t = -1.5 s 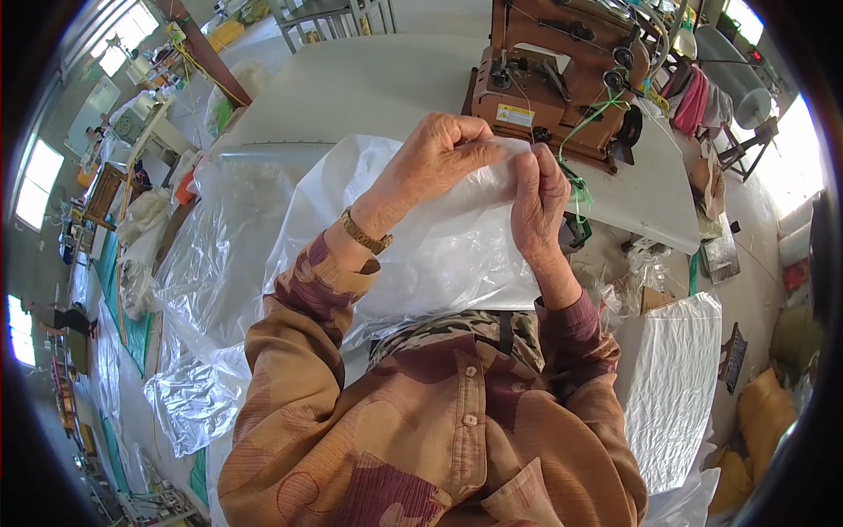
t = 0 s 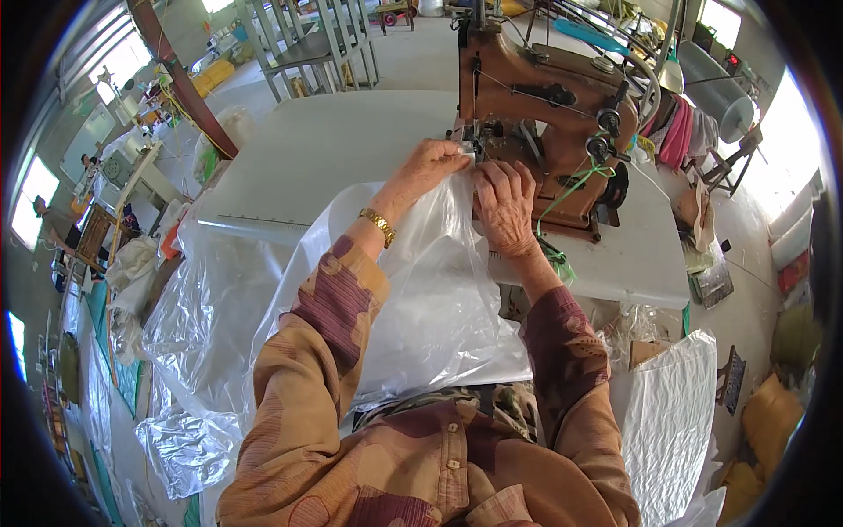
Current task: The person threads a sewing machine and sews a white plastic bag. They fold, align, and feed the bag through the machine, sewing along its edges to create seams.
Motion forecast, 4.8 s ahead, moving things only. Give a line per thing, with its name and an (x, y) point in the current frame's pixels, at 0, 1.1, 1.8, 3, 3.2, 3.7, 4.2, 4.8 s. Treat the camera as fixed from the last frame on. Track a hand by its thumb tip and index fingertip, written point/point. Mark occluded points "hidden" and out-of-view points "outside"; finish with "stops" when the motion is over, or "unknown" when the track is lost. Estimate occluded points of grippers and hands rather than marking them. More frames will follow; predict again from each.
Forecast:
translucent white plastic bag: (415, 290) (415, 292) (415, 289) (416, 287) (413, 291) (379, 305) (370, 312) (366, 313)
left hand: (467, 159)/(461, 167) (458, 140)/(458, 139) (454, 141)/(454, 139) (454, 135)/(455, 132) (444, 144)/(444, 128) (394, 388)/(390, 363) (336, 416)/(337, 412) (325, 436)/(338, 423)
right hand: (479, 195)/(476, 173) (483, 182)/(473, 157) (479, 181)/(475, 157) (478, 183)/(473, 159) (480, 185)/(475, 159) (495, 299)/(498, 289) (459, 311)/(463, 304) (454, 328)/(449, 327)

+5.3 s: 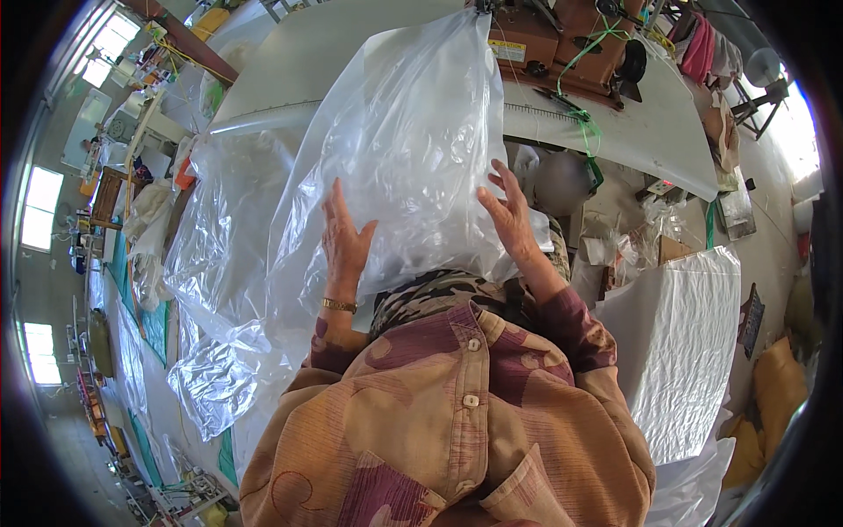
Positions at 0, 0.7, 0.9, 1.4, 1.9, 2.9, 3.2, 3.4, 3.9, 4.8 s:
translucent white plastic bag: (395, 171) (367, 185) (373, 188) (375, 174) (378, 167) (360, 182) (353, 185) (349, 178) (384, 150) (403, 82)
left hand: (377, 215)/(338, 183) (231, 341)/(224, 332) (223, 312)/(214, 294) (437, 234)/(409, 193) (402, 214)/(399, 212) (441, 234)/(435, 231) (410, 234)/(410, 210) (401, 234)/(409, 204) (450, 233)/(457, 218) (463, 99)/(470, 89)
right hand: (476, 194)/(480, 171) (437, 222)/(424, 227) (427, 216)/(414, 214) (409, 253)/(411, 232) (490, 173)/(500, 162) (428, 310)/(439, 301) (453, 221)/(450, 210) (388, 233)/(385, 227) (477, 68)/(479, 91) (472, 61)/(477, 81)

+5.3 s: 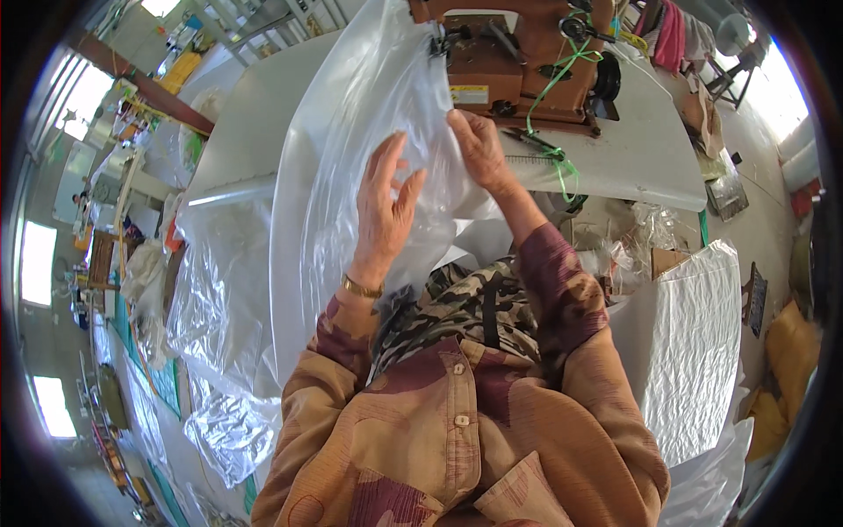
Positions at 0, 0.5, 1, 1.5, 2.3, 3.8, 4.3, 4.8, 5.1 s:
translucent white plastic bag: (356, 171) (369, 203) (357, 227) (361, 222) (364, 280) (347, 246) (351, 273) (345, 264) (343, 248)
left hand: (425, 174)/(409, 142) (410, 279)/(397, 258) (417, 346)/(413, 342) (421, 354)/(423, 342) (435, 373)/(440, 364) (405, 351)/(402, 347) (412, 346)/(411, 342) (419, 345)/(414, 345) (402, 343)/(401, 333)
right hand: (447, 115)/(447, 138) (500, 236)/(510, 228) (381, 327)/(368, 303) (473, 248)/(473, 240) (457, 360)/(458, 355) (401, 263)/(396, 251) (366, 213)/(352, 203) (456, 137)/(462, 139) (440, 131)/(447, 139)

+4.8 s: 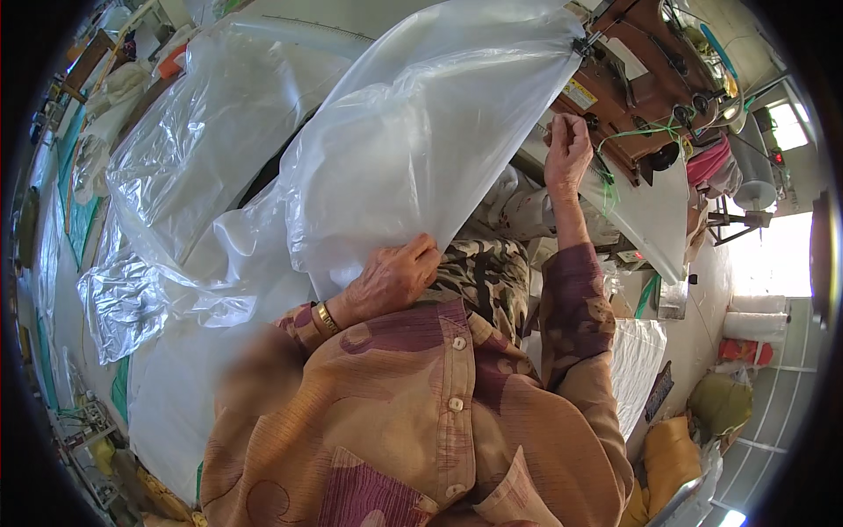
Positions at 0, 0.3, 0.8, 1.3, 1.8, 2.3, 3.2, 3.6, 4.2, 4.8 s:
translucent white plastic bag: (402, 152) (407, 136) (419, 134) (456, 106) (470, 77) (463, 70) (459, 105) (449, 115) (461, 125) (443, 130)
left hand: (432, 266)/(428, 265) (423, 257)/(432, 245) (431, 256)/(446, 233) (461, 229)/(478, 220) (513, 140)/(518, 137) (545, 114)/(553, 97) (460, 179)/(470, 155) (478, 173)/(482, 162) (480, 219)/(474, 211) (470, 221)/(476, 216)
right hand: (557, 116)/(555, 120) (546, 102)/(537, 112) (548, 84)/(531, 94) (546, 88)/(530, 93) (544, 87)/(533, 99) (561, 89)/(540, 89) (456, 217)/(446, 214) (476, 236)/(463, 229) (479, 242)/(471, 235) (435, 266)/(455, 274)

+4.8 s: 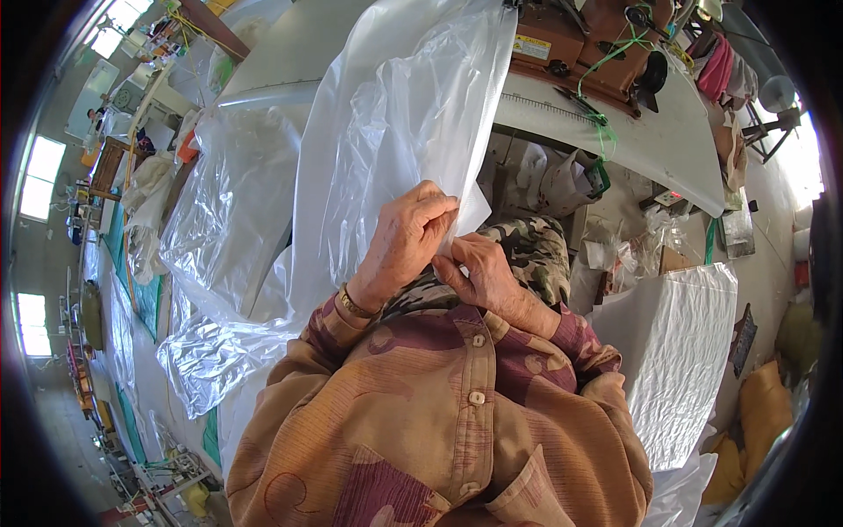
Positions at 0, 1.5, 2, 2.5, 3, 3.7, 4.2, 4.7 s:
translucent white plastic bag: (395, 138) (395, 120) (408, 106) (421, 73) (413, 73) (406, 104) (362, 81) (354, 91)
left hand: (450, 212)/(453, 205) (436, 208)/(439, 187) (454, 205)/(463, 194) (477, 124)/(486, 116) (492, 54)/(493, 49) (380, 214)/(374, 198) (305, 163)/(300, 153) (441, 113)/(434, 94)
right hand: (433, 263)/(455, 266) (429, 143)/(426, 146) (488, 46)/(493, 63) (496, 45)/(500, 68) (502, 41)/(493, 54) (524, 146)/(525, 140) (472, 146)/(470, 154) (485, 153)/(488, 162)

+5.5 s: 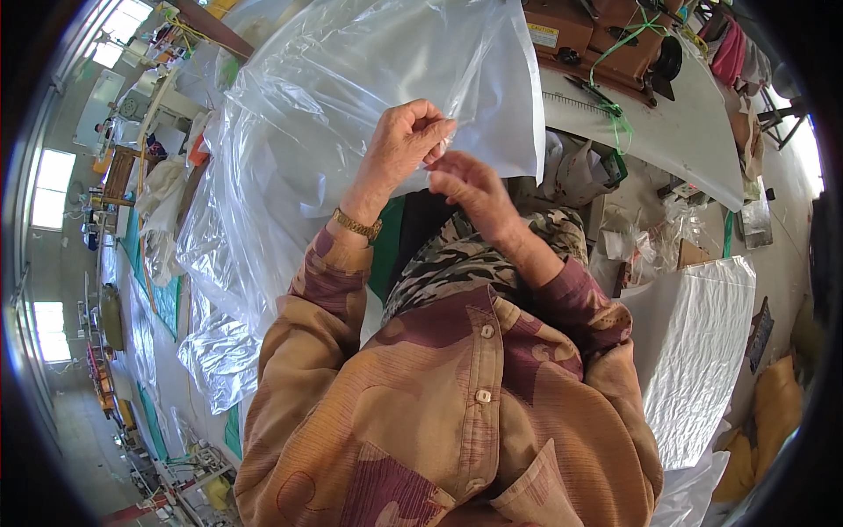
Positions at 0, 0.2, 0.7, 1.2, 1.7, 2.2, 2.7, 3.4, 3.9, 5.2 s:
translucent white plastic bag: (362, 112) (361, 120) (368, 109) (371, 114) (372, 127) (369, 131) (379, 132) (389, 103) (387, 109) (378, 103)
left hand: (451, 121)/(443, 133) (465, 124)/(454, 135) (452, 112)/(437, 121) (465, 158)/(454, 135) (450, 174)/(462, 141) (458, 198)/(472, 159) (470, 174)/(467, 169) (495, 157)/(494, 150) (503, 176)/(511, 158) (412, 193)/(425, 187)
right hand: (435, 172)/(435, 169) (422, 187)/(431, 172) (442, 185)/(442, 188) (461, 227)/(471, 224) (480, 208)/(468, 205) (479, 211)/(483, 215) (489, 203)/(497, 194) (539, 146)/(551, 140) (525, 160)/(515, 174) (510, 161)/(496, 181)

